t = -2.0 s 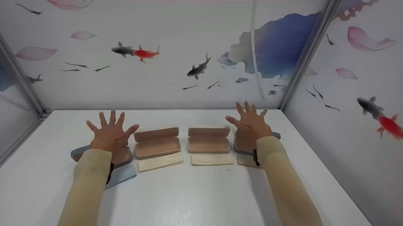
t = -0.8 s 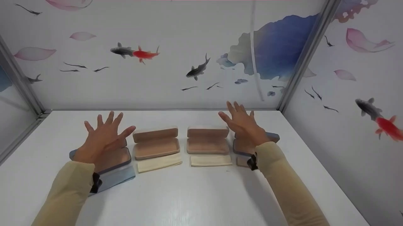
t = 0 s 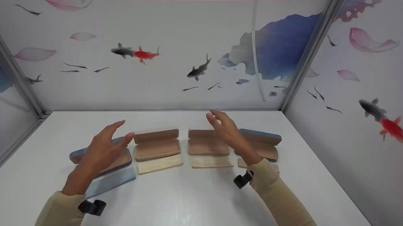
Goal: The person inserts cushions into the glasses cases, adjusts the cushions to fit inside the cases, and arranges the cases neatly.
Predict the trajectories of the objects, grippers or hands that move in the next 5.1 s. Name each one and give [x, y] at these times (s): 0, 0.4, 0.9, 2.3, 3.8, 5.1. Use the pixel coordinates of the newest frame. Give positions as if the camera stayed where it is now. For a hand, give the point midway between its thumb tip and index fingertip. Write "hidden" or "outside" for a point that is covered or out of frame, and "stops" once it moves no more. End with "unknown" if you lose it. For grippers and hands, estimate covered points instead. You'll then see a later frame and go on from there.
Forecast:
light blue cushion cloth: [111, 182] [111, 182] [111, 182] [111, 182] [102, 185] [101, 179]
left hand: [133, 128] [126, 134] [113, 146] [81, 180] [88, 188] [86, 180]
right hand: [211, 114] [195, 123] [175, 135] [136, 161] [135, 172] [135, 166]

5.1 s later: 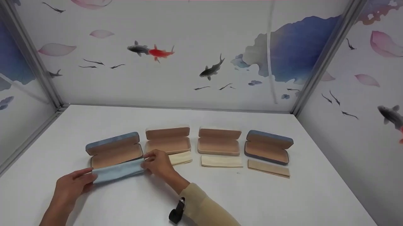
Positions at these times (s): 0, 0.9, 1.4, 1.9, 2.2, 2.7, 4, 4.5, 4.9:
light blue cushion cloth: [119, 171] [117, 158] [115, 155] [115, 155] [116, 156] [115, 158] stops
left hand: [99, 172] [98, 160] [96, 159] [97, 159] [98, 160] [96, 161] [86, 146] stops
right hand: [146, 162] [145, 150] [142, 147] [141, 147] [142, 147] [142, 147] [144, 137] [140, 135] [138, 139]

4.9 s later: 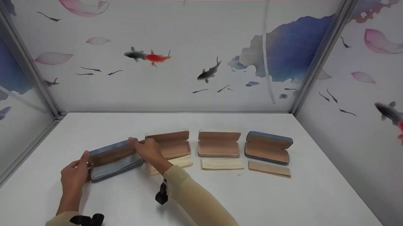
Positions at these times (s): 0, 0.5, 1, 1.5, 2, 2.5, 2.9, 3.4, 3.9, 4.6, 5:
left hand: [87, 157] [90, 156] [92, 158] [93, 160] [94, 160] [96, 161] [96, 162] [96, 164] [97, 166] [99, 169] [99, 171]
right hand: [137, 145] [138, 144] [138, 145] [140, 148] [140, 149] [140, 151] [141, 152] [139, 155] stops

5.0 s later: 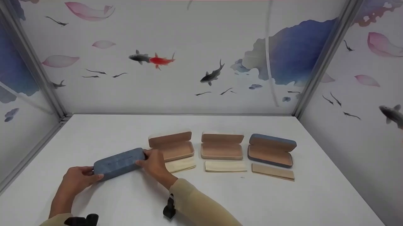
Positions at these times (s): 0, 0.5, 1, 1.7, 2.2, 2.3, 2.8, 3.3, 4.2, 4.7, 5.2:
left hand: [103, 172] [96, 160] [113, 150] [141, 145] [153, 150] [154, 151] [158, 159] [159, 166] [159, 170] [157, 168] [155, 164]
right hand: [142, 157] [144, 150] [157, 146] [183, 144] [191, 150] [192, 151] [195, 156] [195, 159] [195, 164] [195, 163] [195, 159]

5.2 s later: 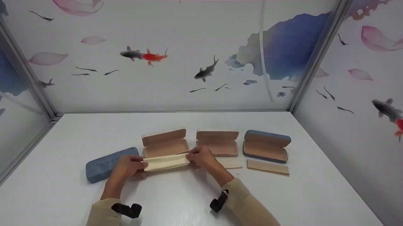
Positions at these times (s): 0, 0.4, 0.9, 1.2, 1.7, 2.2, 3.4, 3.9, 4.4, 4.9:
pale yellow cushion cloth: [166, 162] [166, 159] [166, 153] stops
left hand: [150, 162] [150, 160] [151, 154] [152, 153] [152, 152] [150, 149] [145, 151] [148, 148] [145, 144] [149, 137]
right hand: [190, 156] [189, 150] [188, 144] [188, 142] [189, 141] [188, 140] [187, 141] [188, 141] [188, 138] [188, 128]

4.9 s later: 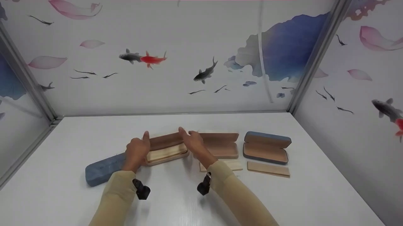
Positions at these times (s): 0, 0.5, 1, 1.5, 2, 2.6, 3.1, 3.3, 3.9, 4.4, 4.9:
left hand: [149, 140] [150, 140] [149, 141] [149, 143] [153, 148] [153, 150] [153, 149] [151, 149] [150, 150] stops
right hand: [188, 130] [186, 132] [184, 134] [185, 134] [185, 137] [184, 140] [184, 143] stops

